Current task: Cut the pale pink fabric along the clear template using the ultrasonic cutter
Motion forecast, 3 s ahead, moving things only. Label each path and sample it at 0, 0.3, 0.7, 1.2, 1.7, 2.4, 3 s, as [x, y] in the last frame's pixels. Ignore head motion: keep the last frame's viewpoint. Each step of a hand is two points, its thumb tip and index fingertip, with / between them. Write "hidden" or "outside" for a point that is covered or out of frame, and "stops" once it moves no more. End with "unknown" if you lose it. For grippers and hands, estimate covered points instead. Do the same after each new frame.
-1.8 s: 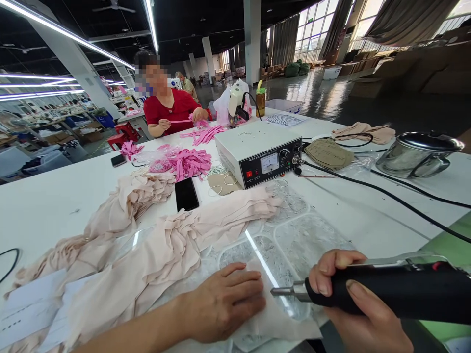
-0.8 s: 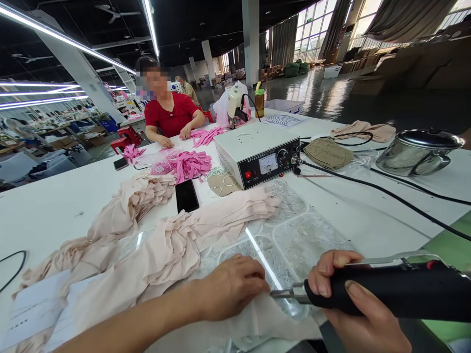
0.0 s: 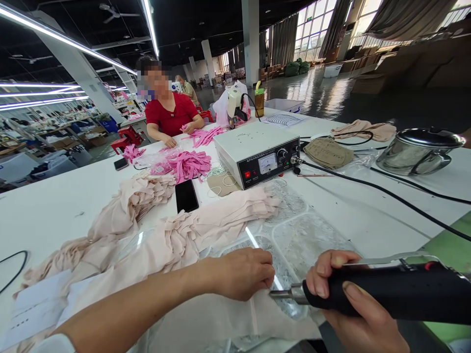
black handheld ultrasonic cutter: [389, 289] [389, 290] [393, 293] [389, 292] [387, 295] [406, 317] [425, 324]
pale pink fabric piece: [232, 319] [232, 320] [232, 321] [233, 320] [233, 320] [260, 313] [253, 294]
left hand: [264, 285]/[263, 291] [263, 285]/[263, 289] [261, 283]/[261, 289] [262, 283]/[262, 291] [263, 284]/[262, 290] [252, 325]/[265, 307] [248, 310]/[262, 289]
right hand: [347, 277]/[338, 271] [346, 275]/[337, 270] [357, 278]/[347, 271] [346, 277]/[338, 271] [338, 279]/[337, 278] [368, 299]/[357, 297] [381, 298]/[367, 290]

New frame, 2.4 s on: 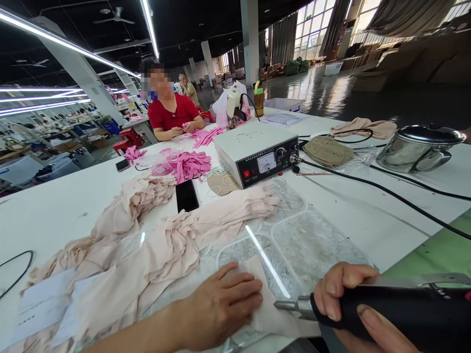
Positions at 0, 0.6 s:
black handheld ultrasonic cutter: [397, 310] [415, 316]
pale pink fabric piece: [258, 309] [251, 291]
left hand: [250, 321]/[263, 303] [246, 307]/[260, 286]
right hand: [361, 293]/[350, 291] [373, 292]/[360, 284]

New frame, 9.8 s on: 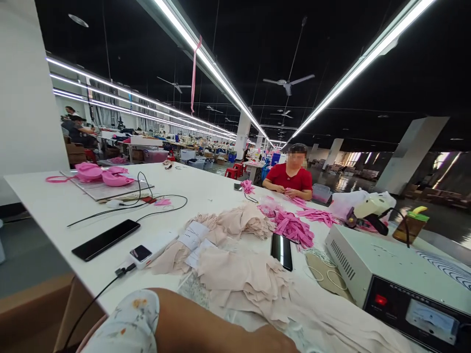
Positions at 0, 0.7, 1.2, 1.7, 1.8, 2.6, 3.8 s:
pale pink fabric piece: hidden hidden [252, 274] [240, 274] [237, 276] [235, 277] hidden

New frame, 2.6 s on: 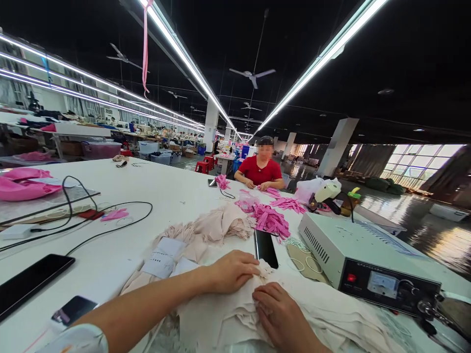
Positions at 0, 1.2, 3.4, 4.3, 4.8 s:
pale pink fabric piece: hidden [316, 290] outside outside outside
left hand: [250, 273]/[258, 272] [307, 290]/[306, 281] outside outside outside
right hand: [263, 307]/[251, 304] [351, 348]/[337, 332] unknown

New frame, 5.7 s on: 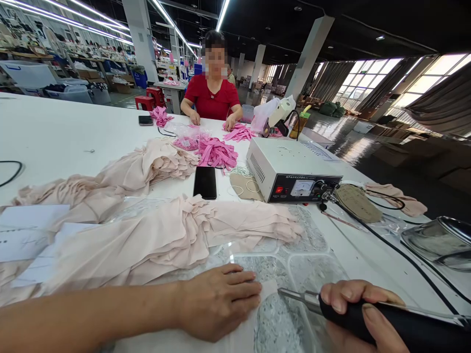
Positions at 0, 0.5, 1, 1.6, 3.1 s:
black handheld ultrasonic cutter: [390, 322] [389, 317] [382, 313] [379, 313] [424, 347]
pale pink fabric piece: [217, 340] [216, 342] [211, 346] [207, 347] outside
right hand: [365, 301]/[370, 304] [360, 294]/[366, 295] [351, 289]/[360, 292] [333, 284]/[338, 289] [411, 326]/[384, 293]

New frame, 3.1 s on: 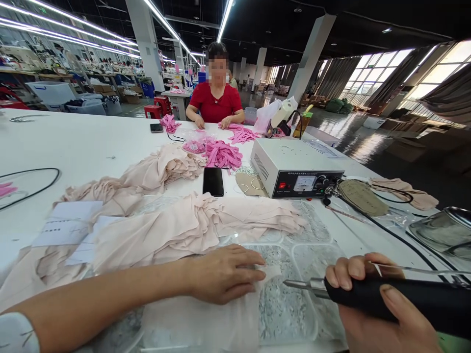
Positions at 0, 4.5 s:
black handheld ultrasonic cutter: [397, 298] [379, 305]
pale pink fabric piece: [210, 319] [231, 286]
left hand: [253, 291]/[263, 282] [309, 352]/[294, 296]
right hand: [387, 282]/[369, 262] [379, 295]/[371, 288]

